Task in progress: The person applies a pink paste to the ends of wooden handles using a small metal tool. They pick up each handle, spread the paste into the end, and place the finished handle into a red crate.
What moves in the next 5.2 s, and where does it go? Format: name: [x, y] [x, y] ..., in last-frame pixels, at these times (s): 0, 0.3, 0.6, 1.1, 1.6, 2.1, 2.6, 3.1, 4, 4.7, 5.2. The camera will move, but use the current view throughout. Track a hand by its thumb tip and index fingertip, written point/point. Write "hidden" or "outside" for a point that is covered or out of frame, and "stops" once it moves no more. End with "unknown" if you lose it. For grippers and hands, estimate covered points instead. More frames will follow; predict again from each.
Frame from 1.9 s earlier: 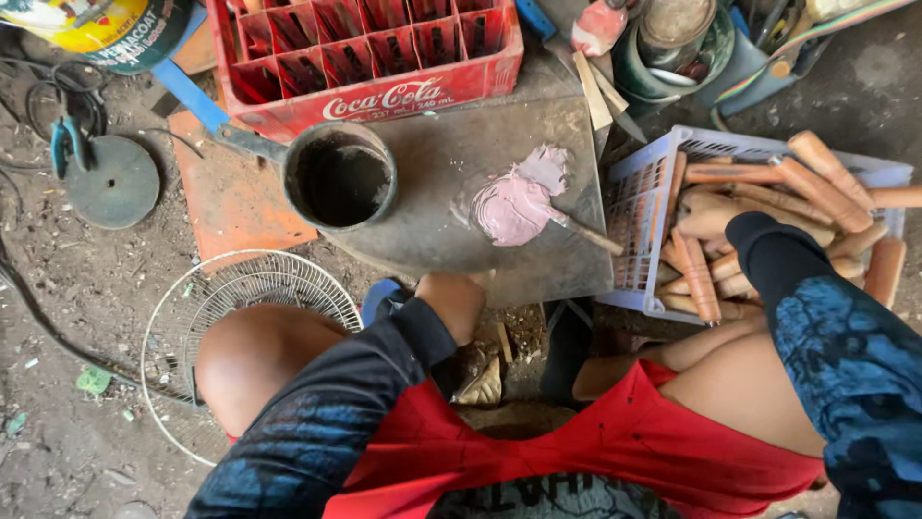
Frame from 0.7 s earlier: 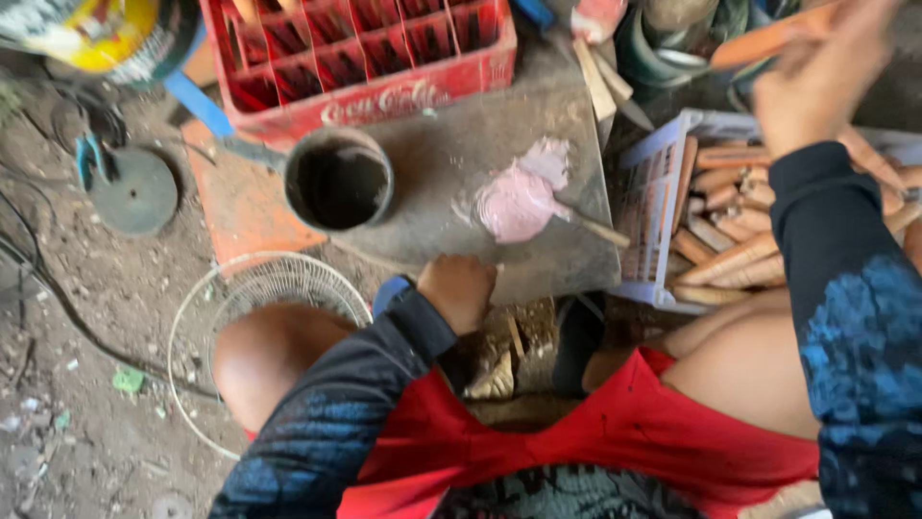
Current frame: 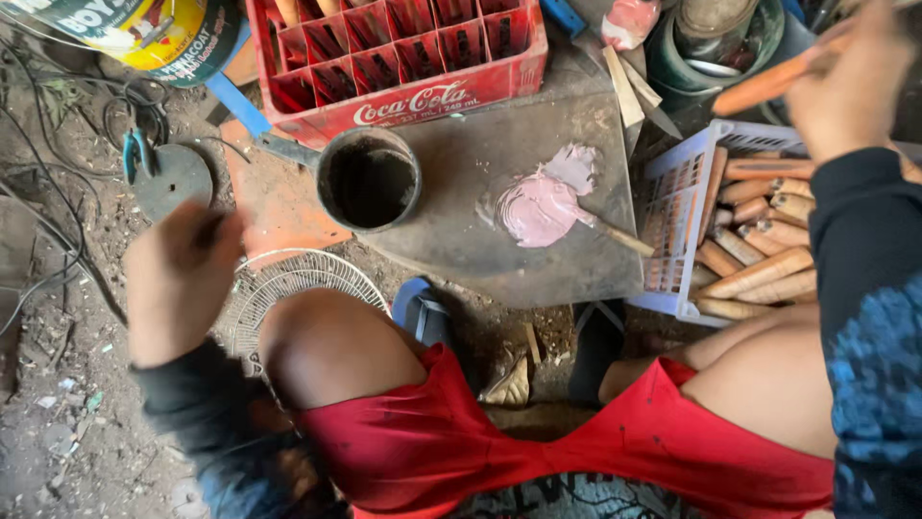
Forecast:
orange wooden handle with metal ferrule: [778, 78] [745, 55] [694, 100] [652, 108] [562, 191] [536, 179] [424, 141] [479, 150] [439, 151] [462, 155] [478, 159]
bent metal hook rod: hidden hidden hidden hidden [494, 115] [594, 109] [558, 124] [533, 188] [553, 211] stops
left hand: [212, 246]/[220, 232] [250, 325]/[256, 319] [250, 327]/[255, 323] [233, 311]/[235, 309] [449, 151]/[459, 138] [537, 230]/[528, 171] [495, 171]/[469, 157] [533, 180]/[524, 168] [492, 163]/[474, 154] [513, 169]/[496, 159] [528, 173]/[508, 158]
right hand: [815, 67]/[833, 47] [845, 40]/[849, 24] [764, 42]/[750, 22] [716, 59]/[696, 36] [607, 133]/[594, 130] [597, 136]/[584, 131] [586, 144]/[568, 130] [547, 183]/[518, 152] [584, 232]/[593, 236] [579, 236]/[591, 240] [574, 237]/[586, 241]

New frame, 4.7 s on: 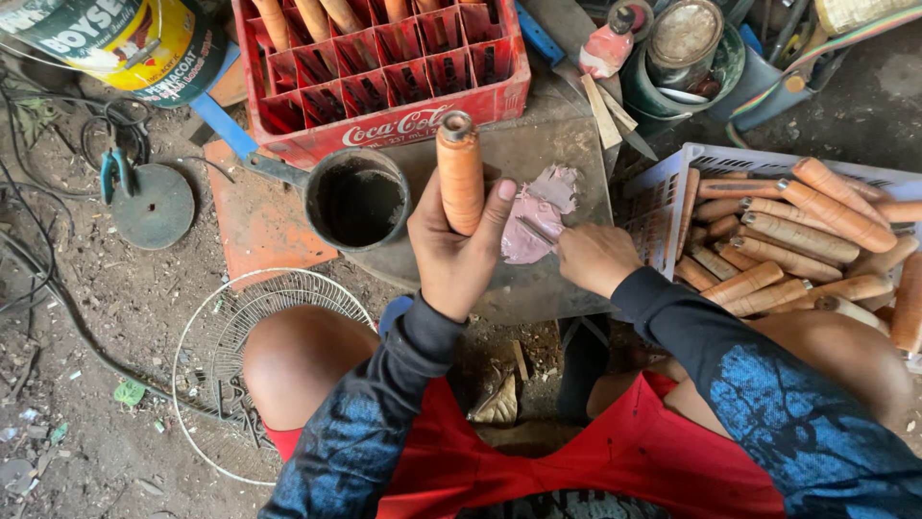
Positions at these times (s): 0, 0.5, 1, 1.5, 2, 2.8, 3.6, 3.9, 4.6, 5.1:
orange wooden handle with metal ferrule: [460, 174] [475, 179] [480, 179] [483, 177] [486, 180] [488, 182] [493, 185] [499, 188] stops
left hand: [510, 188]/[493, 178] [523, 192]/[504, 178] [526, 192]/[506, 181] [528, 193]/[509, 184] [528, 194]/[509, 188] [526, 194]/[508, 192] [526, 197]/[507, 194] stops
right hand: [566, 253]/[577, 256] [562, 254]/[572, 257] [557, 254]/[572, 250] [563, 250]/[571, 249] [562, 239]/[569, 241] [567, 229]/[567, 236] [543, 252]/[552, 269] [542, 257]/[550, 270] [558, 242]/[564, 244] [559, 235]/[563, 251]

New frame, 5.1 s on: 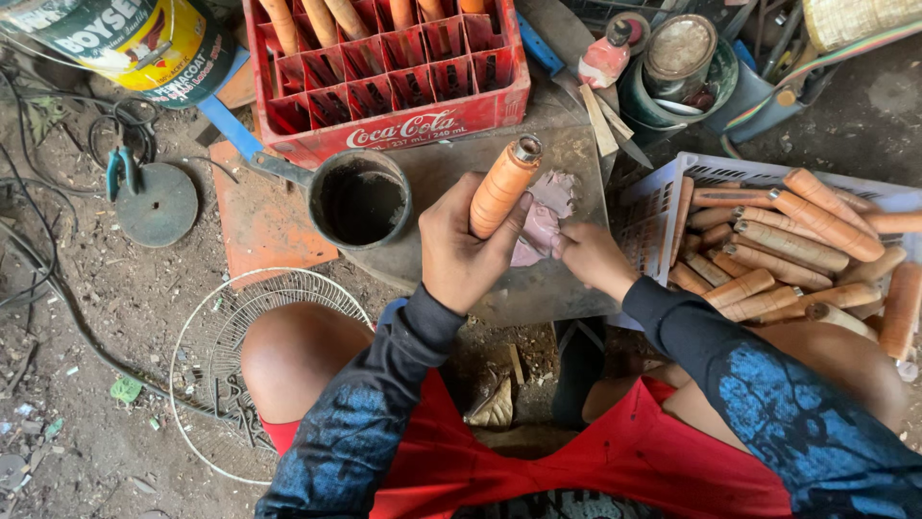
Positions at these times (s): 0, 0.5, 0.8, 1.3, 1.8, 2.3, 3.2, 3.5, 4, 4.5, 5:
orange wooden handle with metal ferrule: [503, 187] [505, 187] [510, 189] [514, 193] [502, 190] [459, 171] [465, 174] [479, 178] [497, 211] [503, 215] [506, 216]
bent metal hook rod: [539, 248] [544, 243] [545, 245] [538, 246] [550, 247] [557, 237] [553, 209] [569, 192] [606, 161] [600, 164] [593, 170]
left hand: [525, 199]/[509, 193] [526, 199]/[512, 193] [528, 201]/[511, 189] [526, 206]/[510, 194] [513, 206]/[500, 191] [497, 183]/[474, 186] [499, 191]/[465, 183] [493, 207]/[462, 194] [498, 234]/[499, 198] [507, 234]/[507, 204] [511, 236]/[512, 202]
right hand: [556, 237]/[559, 253] [562, 239]/[563, 254] [559, 248]/[559, 263] [539, 258]/[549, 279] [565, 257]/[574, 257] [581, 255]/[584, 246] [575, 224]/[584, 226] [593, 207]/[602, 205] [652, 177]/[667, 174] [641, 185]/[655, 180] [633, 189]/[647, 184]

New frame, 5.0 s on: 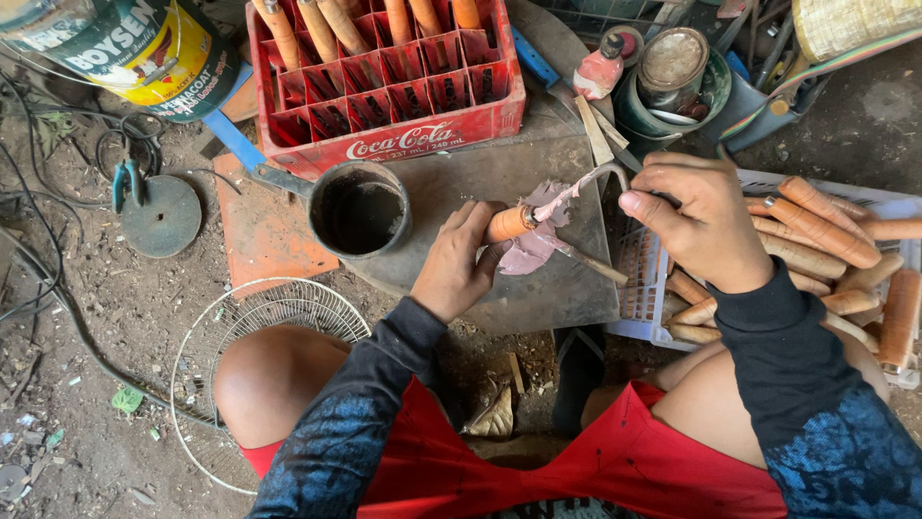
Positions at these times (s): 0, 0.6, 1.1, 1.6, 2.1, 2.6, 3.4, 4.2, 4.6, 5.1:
orange wooden handle with metal ferrule: [501, 226] [494, 220] [495, 226] [494, 226] [494, 246] [500, 254] [493, 255] [460, 219] [464, 220] [459, 201]
bent metal hook rod: [585, 182] [586, 177] [580, 186] [575, 196] [556, 224] [549, 243] [557, 234] [591, 197] [583, 196] [550, 231]
left hand: [506, 246]/[507, 213] [493, 241]/[492, 207] [489, 252]/[491, 213] [487, 255]/[491, 209] [503, 267]/[485, 239] [505, 276]/[488, 249] [498, 271]/[490, 244] [470, 238]/[468, 199] [468, 238]/[474, 201] [481, 205]/[498, 196]
right hand: [624, 200]/[637, 195] [620, 195]/[634, 195] [609, 210]/[624, 213] [590, 223]/[605, 225] [563, 243]/[582, 246] [542, 263]/[569, 266] [567, 259]/[600, 268] [613, 220]/[639, 238] [604, 222]/[620, 251] [569, 240]/[586, 266]

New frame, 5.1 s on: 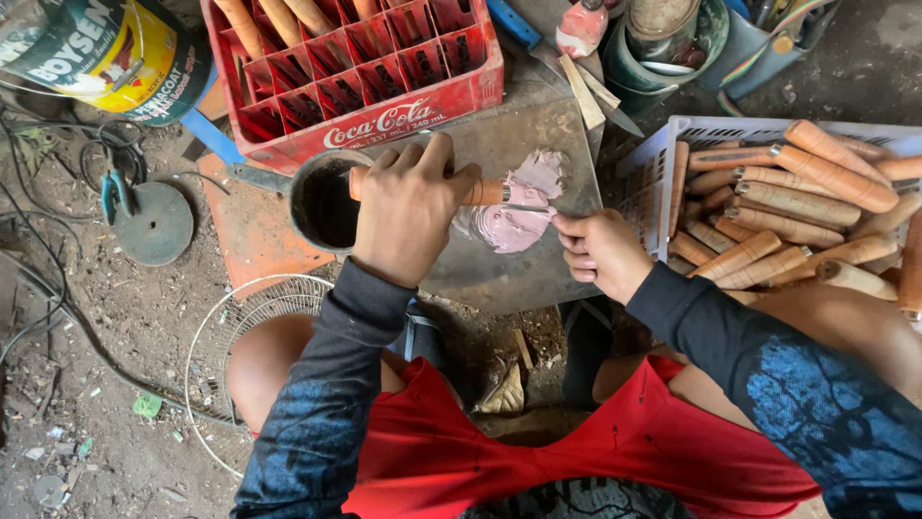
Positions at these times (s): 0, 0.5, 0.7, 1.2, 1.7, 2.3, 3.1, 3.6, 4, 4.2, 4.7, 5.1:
orange wooden handle with metal ferrule: [429, 187] [424, 187] [419, 190] [422, 193] [460, 215] [493, 229] [496, 257] [497, 253] [481, 240] [474, 236] [420, 208] [415, 206]
bent metal hook rod: [536, 209] [533, 197] [534, 197] [532, 197] [541, 195] [541, 223] [540, 247] [542, 243] [541, 226] [541, 220] [566, 169] [544, 184]
left hand: [453, 190]/[471, 178] [446, 192]/[466, 180] [441, 202]/[462, 182] [446, 204]/[463, 180] [472, 237]/[474, 207] [491, 259]/[495, 238] [518, 284]/[518, 278] [512, 273]/[508, 256] [496, 254]/[487, 234] [491, 247]/[477, 228] [451, 215]/[430, 198] [450, 218]/[434, 192]
right hand: [557, 216]/[576, 243] [563, 211]/[580, 234] [567, 207]/[585, 234] [562, 210]/[585, 239] [556, 218]/[571, 243] [530, 247]/[548, 258] [546, 259]/[564, 260] [543, 256]/[567, 260] [547, 250]/[576, 256] [556, 245]/[583, 251] [597, 194]/[606, 224] [574, 203]/[581, 236]

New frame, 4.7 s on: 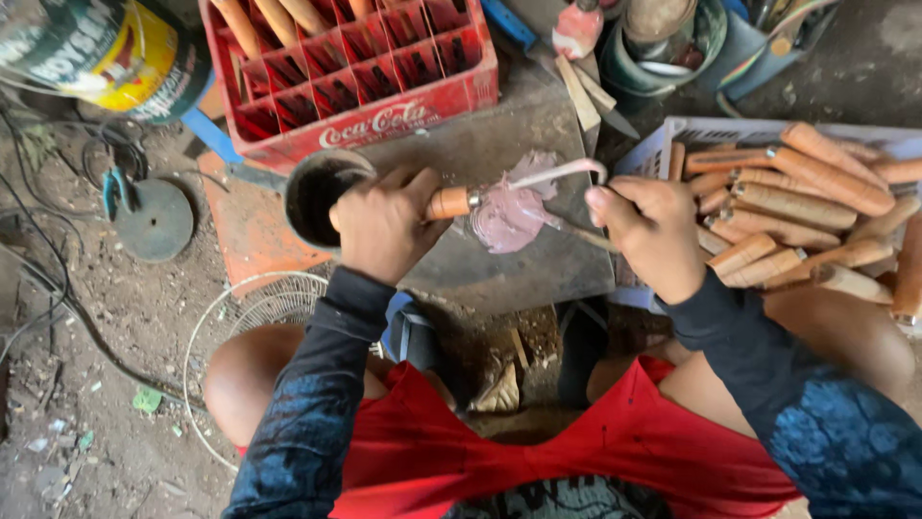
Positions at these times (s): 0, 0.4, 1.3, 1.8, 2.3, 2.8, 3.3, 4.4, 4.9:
orange wooden handle with metal ferrule: [418, 208] [412, 206] [430, 224] [459, 233] [489, 257] [491, 278] [496, 283] [492, 226] [495, 233]
bent metal hook rod: [565, 169] [542, 184] [536, 194] [535, 202] [527, 248] [527, 268] [529, 279] [507, 189] [508, 191]
left hand: [449, 215]/[428, 197] [447, 218]/[432, 192] [462, 239]/[443, 213] [474, 253]/[463, 232] [499, 280]/[493, 265] [502, 304]/[509, 282] [513, 293]/[505, 287] [505, 238]/[500, 210] [514, 248]/[517, 212]
right hand: [595, 194]/[604, 224] [573, 203]/[580, 236] [558, 214]/[572, 239] [554, 222]/[572, 240] [526, 258]/[560, 268] [538, 275]/[563, 273] [539, 287]/[557, 282] [531, 255]/[513, 199] [524, 259]/[508, 206]

